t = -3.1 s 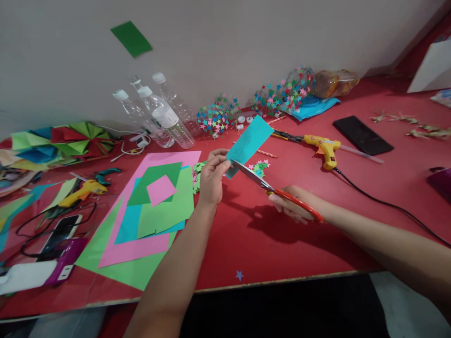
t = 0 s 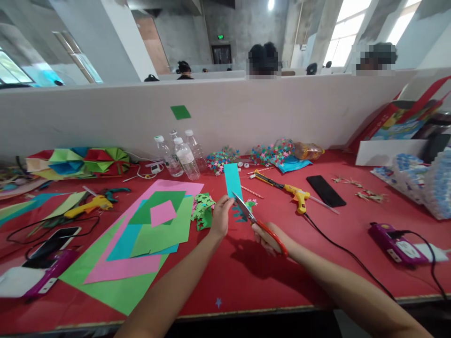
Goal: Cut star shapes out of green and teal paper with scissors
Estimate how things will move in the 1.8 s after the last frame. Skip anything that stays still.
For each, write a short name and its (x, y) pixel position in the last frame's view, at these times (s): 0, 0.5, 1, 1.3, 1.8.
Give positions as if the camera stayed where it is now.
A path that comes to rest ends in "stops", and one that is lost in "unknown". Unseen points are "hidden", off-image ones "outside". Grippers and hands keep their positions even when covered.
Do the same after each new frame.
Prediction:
teal paper strip: (234, 189) (233, 191) (234, 190) (236, 191) (246, 184)

